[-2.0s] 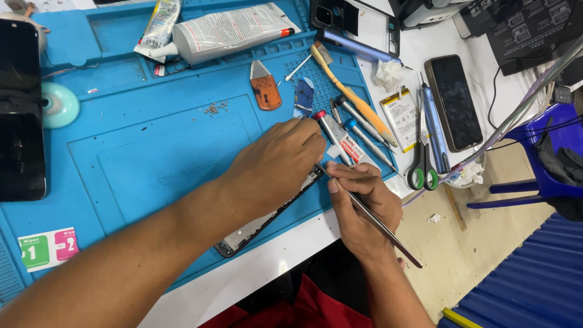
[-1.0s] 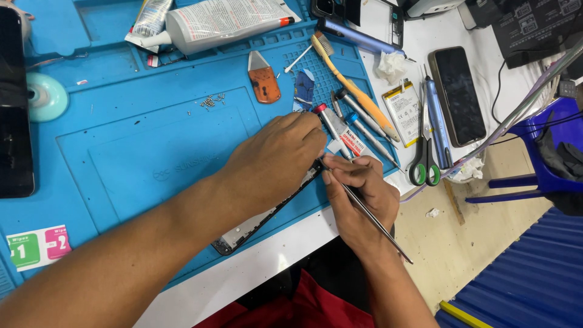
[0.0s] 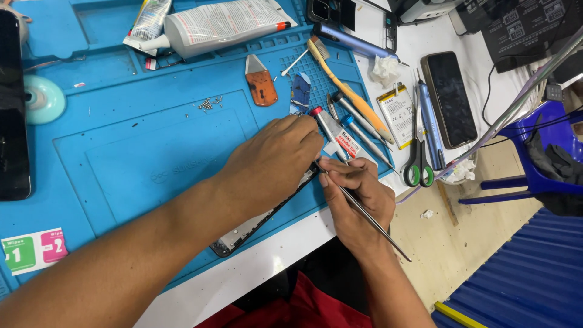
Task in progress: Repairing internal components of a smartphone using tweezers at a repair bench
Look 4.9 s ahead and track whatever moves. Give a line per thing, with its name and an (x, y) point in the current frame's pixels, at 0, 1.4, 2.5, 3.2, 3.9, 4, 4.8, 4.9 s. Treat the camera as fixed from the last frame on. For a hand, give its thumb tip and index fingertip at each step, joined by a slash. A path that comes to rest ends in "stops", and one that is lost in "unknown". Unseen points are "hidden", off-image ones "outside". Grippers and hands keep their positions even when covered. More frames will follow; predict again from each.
left hand: (302, 152)/(307, 161) (295, 154)/(311, 160) (306, 156)/(314, 163) (316, 149)/(307, 161) (306, 147)/(305, 161) (307, 145)/(304, 160) (299, 148)/(309, 157) (300, 148)/(311, 155)

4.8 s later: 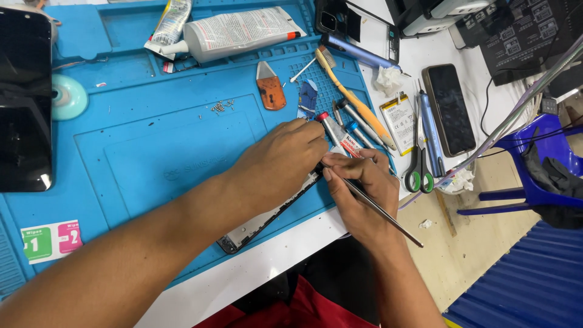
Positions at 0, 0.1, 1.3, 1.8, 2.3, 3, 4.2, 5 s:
thin metal hand tool: (373, 205) (369, 207) (367, 209) (374, 214) (367, 211) (372, 212) (383, 207) (412, 214)
opened smartphone chassis: (269, 201) (268, 201) (269, 200) (270, 200) (275, 199) (272, 200) (275, 199) (285, 203)
left hand: (306, 151)/(315, 160) (306, 151)/(317, 158) (312, 150)/(317, 159) (313, 152)/(322, 160) (321, 150)/(326, 155) (330, 147)/(322, 153) (318, 151)/(327, 152) (339, 167)/(340, 178)
right hand: (325, 170)/(335, 173) (326, 170)/(335, 175) (325, 170)/(335, 176) (334, 177)/(341, 184) (328, 174)/(336, 178) (331, 178)/(340, 183) (341, 176)/(351, 181) (379, 190)/(377, 197)

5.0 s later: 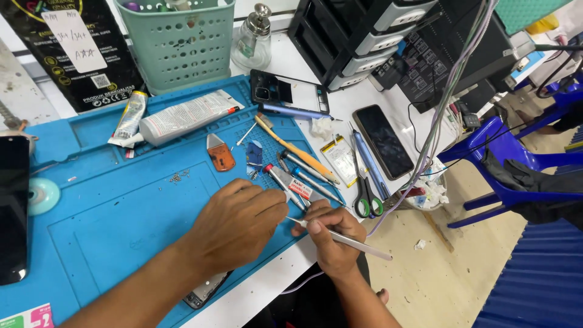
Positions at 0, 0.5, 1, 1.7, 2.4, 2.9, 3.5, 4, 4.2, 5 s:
thin metal hand tool: (342, 239) (357, 237) (352, 237) (350, 232) (343, 235) (344, 236) (339, 236) (325, 235) (331, 234) (327, 242)
opened smartphone chassis: (223, 251) (223, 241) (223, 241) (223, 241) (213, 242) (211, 243) (215, 238) (216, 237) (215, 235) (221, 239)
left hand: (274, 210)/(277, 219) (298, 261)/(286, 270) (330, 304)/(334, 299) (339, 298)/(301, 297) (287, 224)/(282, 221) (273, 213)/(279, 226) (273, 213)/(274, 209) (287, 238)/(257, 182) (282, 229)/(263, 186) (285, 228)/(248, 200)
right hand: (310, 223)/(312, 229) (329, 215)/(333, 229) (323, 216)/(325, 228) (317, 213)/(323, 224) (308, 215)/(315, 227) (319, 220)/(320, 232) (311, 218)/(314, 222) (299, 220)/(308, 212) (305, 220)/(312, 215) (292, 223)/(303, 230)

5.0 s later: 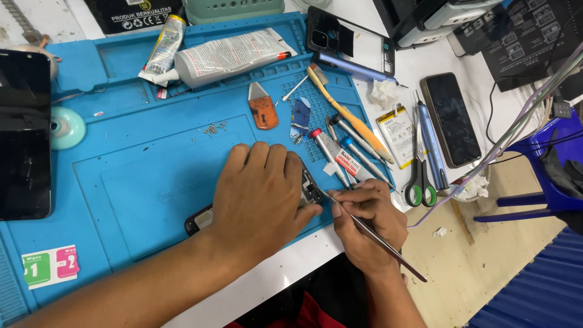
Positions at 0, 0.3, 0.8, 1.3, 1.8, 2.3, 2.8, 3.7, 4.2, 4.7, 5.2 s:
thin metal hand tool: (374, 234) (373, 234) (374, 238) (363, 239) (371, 239) (371, 237) (369, 238) (370, 242) (369, 248) (367, 247) (363, 242)
left hand: (323, 207)/(286, 169) (324, 205)/(286, 167) (323, 207)/(286, 167) (322, 208)/(288, 162) (325, 206)/(286, 162) (323, 206)/(288, 164) (323, 207)/(288, 164) (321, 209)/(290, 166) (322, 209)/(291, 168) (323, 208)/(296, 161) (323, 205)/(289, 172)
right hand: (335, 205)/(347, 215) (335, 204)/(346, 214) (334, 207)/(346, 219) (328, 207)/(336, 216) (331, 209)/(345, 219) (334, 208)/(344, 217) (330, 207)/(340, 215) (333, 209)/(340, 216) (335, 212)/(338, 214) (338, 205)/(341, 215) (328, 206)/(335, 211)

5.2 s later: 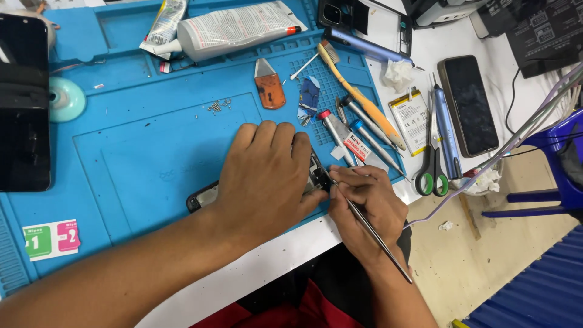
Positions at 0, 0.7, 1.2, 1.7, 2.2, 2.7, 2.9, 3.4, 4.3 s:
left hand: (329, 189)/(294, 153) (299, 84)/(296, 115) (304, 192)/(308, 165) (300, 172)/(299, 176) (296, 191)/(310, 160) (298, 193)/(301, 167) (297, 191)/(301, 170) (296, 190)/(300, 168) (300, 190)/(304, 148)
right hand: (334, 189)/(341, 195) (328, 186)/(334, 192) (326, 185)/(337, 190) (329, 191)/(340, 196) (327, 190)/(334, 198) (329, 191)/(344, 207) (327, 190)/(339, 202) (333, 189)/(343, 201) (342, 186)/(354, 205)

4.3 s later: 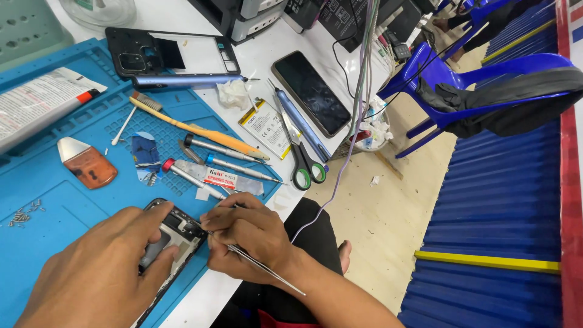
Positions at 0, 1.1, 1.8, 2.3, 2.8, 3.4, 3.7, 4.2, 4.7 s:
thin metal hand tool: (255, 261) (256, 249) (245, 261) (239, 254) (246, 256) (240, 255) (246, 254) (242, 255) (248, 253)
left hand: (179, 251)/(171, 204) (182, 238)/(172, 225) (177, 241)/(174, 226) stops
right hand: (213, 230)/(228, 246) (208, 230)/(214, 233) (196, 241)/(210, 246) (196, 238)/(203, 238) (197, 240)/(211, 243) (196, 238)/(202, 239) (199, 238)/(214, 243) (198, 239)/(208, 241) (201, 235)/(213, 238)

